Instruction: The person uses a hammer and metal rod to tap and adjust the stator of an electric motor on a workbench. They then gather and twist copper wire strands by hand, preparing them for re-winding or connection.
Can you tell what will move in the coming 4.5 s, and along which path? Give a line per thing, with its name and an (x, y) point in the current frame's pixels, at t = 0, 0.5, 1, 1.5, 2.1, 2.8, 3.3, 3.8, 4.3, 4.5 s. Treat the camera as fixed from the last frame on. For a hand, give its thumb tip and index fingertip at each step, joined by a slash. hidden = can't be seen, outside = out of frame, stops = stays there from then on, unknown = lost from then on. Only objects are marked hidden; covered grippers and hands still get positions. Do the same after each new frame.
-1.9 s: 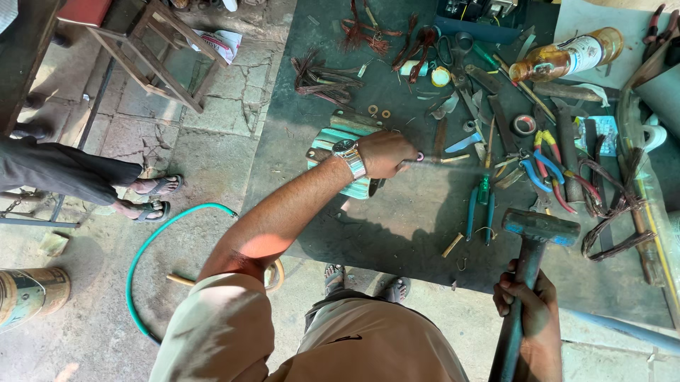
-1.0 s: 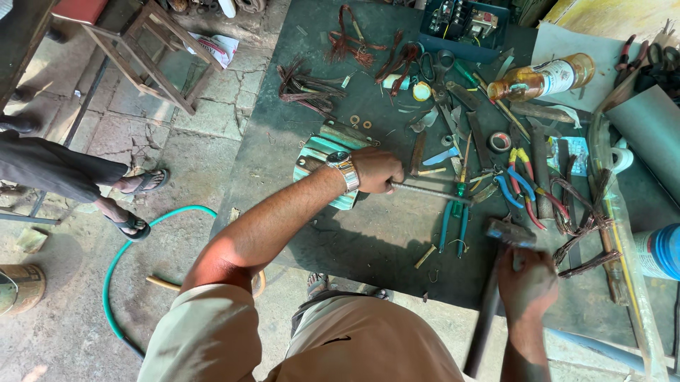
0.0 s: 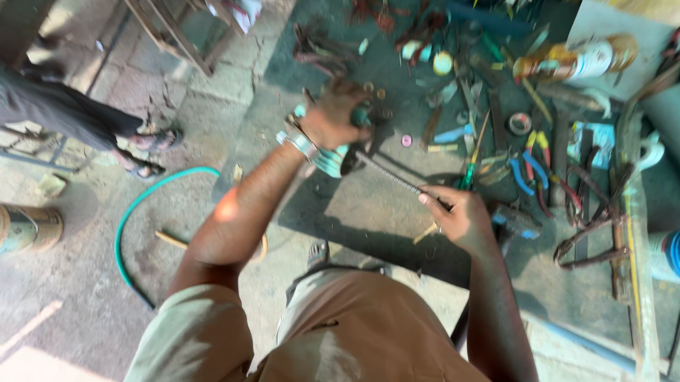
ribbed metal rod: (404, 184) (389, 173) (391, 171) (464, 230) (455, 176) (438, 186) stops
teal motor stator housing: (335, 143) (329, 109) (335, 130) (338, 136) (361, 135) (377, 135) (359, 140) (365, 146) (356, 145) (353, 151)
green-handled screwdriver: (472, 161) (472, 161) (472, 161) (472, 161) (472, 161) (507, 177) (415, 196) (388, 173) (387, 181) (389, 174)
left hand: (367, 138)/(369, 93) (341, 112)/(359, 81) (346, 134)/(360, 101) (370, 131)/(371, 98) (362, 171)/(389, 129) (404, 141)/(421, 148) (376, 87)/(384, 88) (386, 89)/(389, 85) (384, 125)/(388, 115) (377, 129)/(375, 126)
right hand: (424, 200)/(425, 190) (414, 209)/(412, 193) (414, 204)/(406, 188) (499, 270)/(499, 254) (466, 214)/(470, 207) (497, 200)/(495, 191) (413, 232)/(415, 217) (394, 223)/(392, 201) (389, 220)/(385, 199) (394, 213)/(390, 192)

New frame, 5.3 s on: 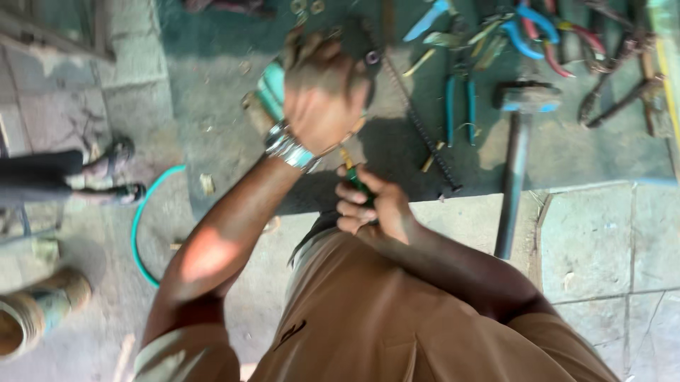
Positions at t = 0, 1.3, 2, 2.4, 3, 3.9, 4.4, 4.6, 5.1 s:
ribbed metal rod: (409, 106) (430, 97) (455, 157) (426, 141) (386, 135) (364, 134) (396, 136) (421, 131) (472, 128)
teal motor stator housing: (303, 101) (314, 84) (332, 96) (312, 100) (293, 102) (314, 88) (328, 94) (357, 95) (356, 71)
green-handled screwdriver: (351, 170) (487, 73) stops
left hand: (363, 66)/(351, 66) (367, 114)/(353, 59) (321, 85)/(317, 81) (288, 93)/(293, 89) (255, 103)/(261, 93) (291, 87)/(293, 86) (341, 96)/(335, 81) (371, 87)/(382, 57) (421, 142)/(428, 123)
right hand: (361, 168)/(344, 175) (439, 147)/(449, 138) (471, 177)/(474, 160) (429, 169)/(411, 136) (409, 173)/(383, 134) (383, 167)/(374, 165) (412, 165)/(387, 144) (429, 151)/(409, 133) (464, 143)/(450, 136)

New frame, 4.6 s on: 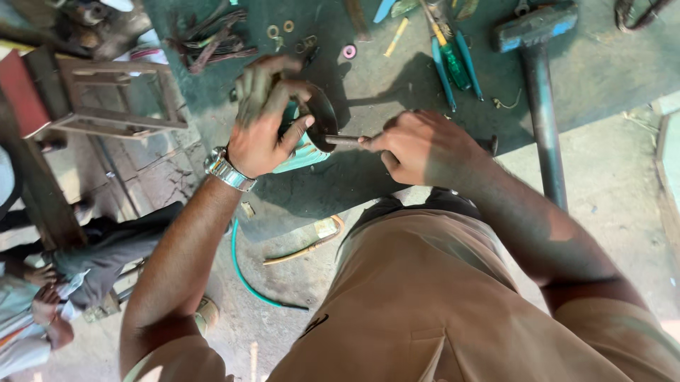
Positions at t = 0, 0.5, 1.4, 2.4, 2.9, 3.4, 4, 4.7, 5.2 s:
blue-headed sledge hammer: (537, 72) (537, 72) (534, 67) outside outside (598, 53) (520, 19) (567, 69) (583, 55)
ribbed metal rod: (356, 140) (400, 124) (423, 105) (414, 86) (400, 86) (395, 86) (406, 87) (389, 56) (390, 56)
teal motor stator housing: (297, 127) (297, 106) (291, 101) (283, 104) (279, 103) (277, 104) (283, 97) (281, 93) (288, 92)
left hand: (309, 116)/(305, 89) (380, 145)/(382, 126) (371, 125)/(360, 117) (362, 115)/(347, 114) (353, 115)/(340, 110) (351, 115)/(336, 112) (383, 112)/(371, 92) (374, 82)/(349, 94) (376, 83)/(353, 91)
right hand: (386, 152)/(362, 142) (417, 134)/(400, 132) (519, 104)/(551, 89) (622, 139)/(633, 113) (619, 133)/(640, 97) (540, 99)/(556, 83) (498, 47)/(489, 45) (553, 99)/(539, 86) (578, 83)/(557, 84)

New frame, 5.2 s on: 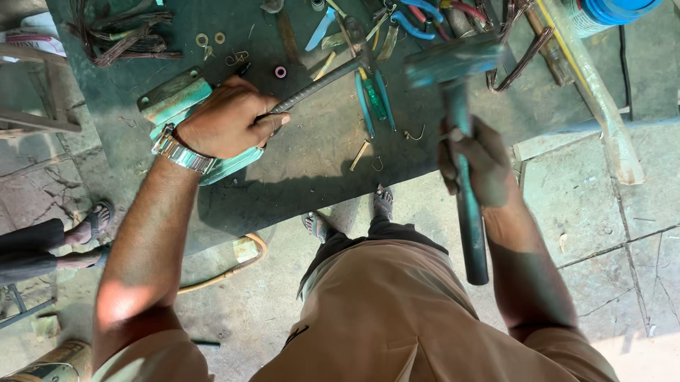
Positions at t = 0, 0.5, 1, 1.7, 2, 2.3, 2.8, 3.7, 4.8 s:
blue-headed sledge hammer: (457, 111) (446, 130) (443, 108) (430, 105) (385, 55) (362, 76) (473, 147) (518, 146) (405, 151)
ribbed metal rod: (303, 94) (304, 91) (314, 99) (305, 97) (298, 97) (292, 114) (305, 111) (300, 118) (308, 118)
left hand: (290, 119)/(268, 124) (289, 118)/(268, 131) (297, 123)/(270, 132) (279, 123)/(256, 122) (277, 123)/(263, 117) (284, 139)/(270, 125) (284, 132)/(277, 124) (280, 136)/(265, 135) (294, 134)/(299, 122)
right hand: (457, 133)/(444, 131) (445, 156)/(436, 157) (435, 134)/(433, 132) (426, 120)/(419, 120) (363, 63)/(370, 60) (352, 88)/(351, 89) (470, 173)/(455, 170) (522, 135)/(498, 144) (396, 165)/(393, 171)

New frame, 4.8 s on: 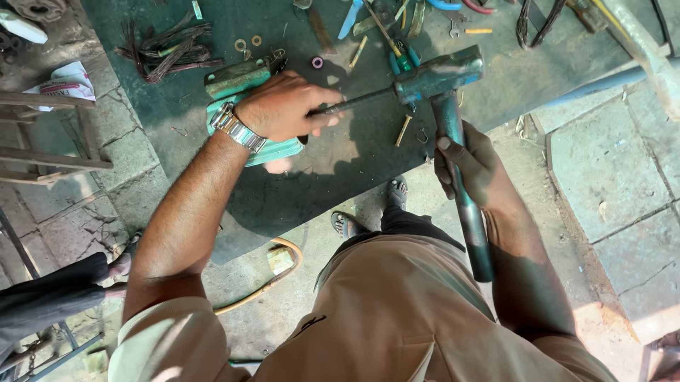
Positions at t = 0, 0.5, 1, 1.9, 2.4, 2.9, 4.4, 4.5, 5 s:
blue-headed sledge hammer: (449, 122) (596, 120) (464, 138) (518, 100) (439, 98) (479, 90) (471, 11) stops
ribbed metal rod: (345, 104) (341, 98) (336, 96) (334, 101) (340, 104) (335, 124) (415, 74) (444, 64) outside
teal motor stator housing: (250, 115) (240, 105) (252, 109) (250, 114) (263, 117) (251, 127) (267, 112) (269, 112) (270, 139)
left hand: (333, 120)/(336, 110) (332, 115)/(322, 117) (323, 117)/(317, 115) (312, 117)/(320, 114) (318, 123)/(324, 122) (325, 140)/(327, 133) (264, 121)/(258, 97) (265, 122)/(259, 100) (265, 141)/(254, 112)
right hand: (442, 136)/(437, 144) (596, 143)/(554, 118) (464, 145)/(450, 157) (470, 127)/(481, 111) (418, 136)/(417, 117) (466, 113)/(464, 105) (461, 41)/(456, 45) (499, 22)/(492, 29) outside/(510, 2)

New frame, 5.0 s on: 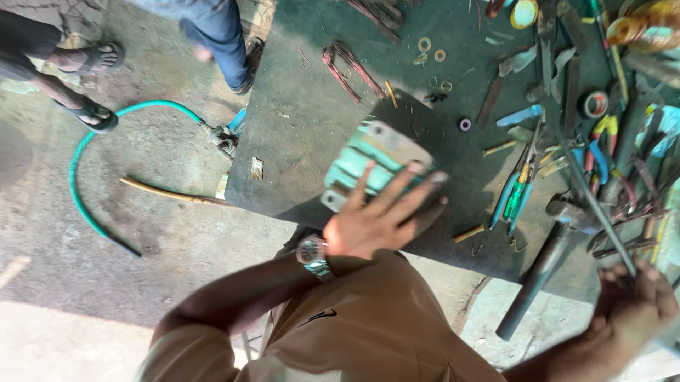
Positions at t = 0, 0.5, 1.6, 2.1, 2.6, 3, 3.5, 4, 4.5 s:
ribbed metal rod: (586, 191) (572, 124) (565, 107) stops
teal motor stator housing: (377, 170) (349, 128) (354, 146) stops
U-shaped copper wire bundle: (348, 70) (348, 70) (348, 70) (394, 57) (392, 53) (317, 31) (427, 173) (484, 239) (508, 286)
left hand: (410, 219)/(437, 197) (353, 142)/(328, 101) (278, 123)/(253, 94) (370, 47)/(369, 33) (378, 41)/(381, 28) (298, 35)/(289, 8) (431, 208)/(423, 197) (491, 260)/(493, 248) (506, 259)/(518, 263)
right hand: (653, 279)/(637, 274) (598, 173)/(606, 169) (438, 65)/(432, 55) (457, 38)/(454, 28) (464, 39)/(462, 29) (433, 16)/(438, 2) (481, 186)/(483, 169) (501, 243)/(493, 228) (558, 276)/(548, 274)

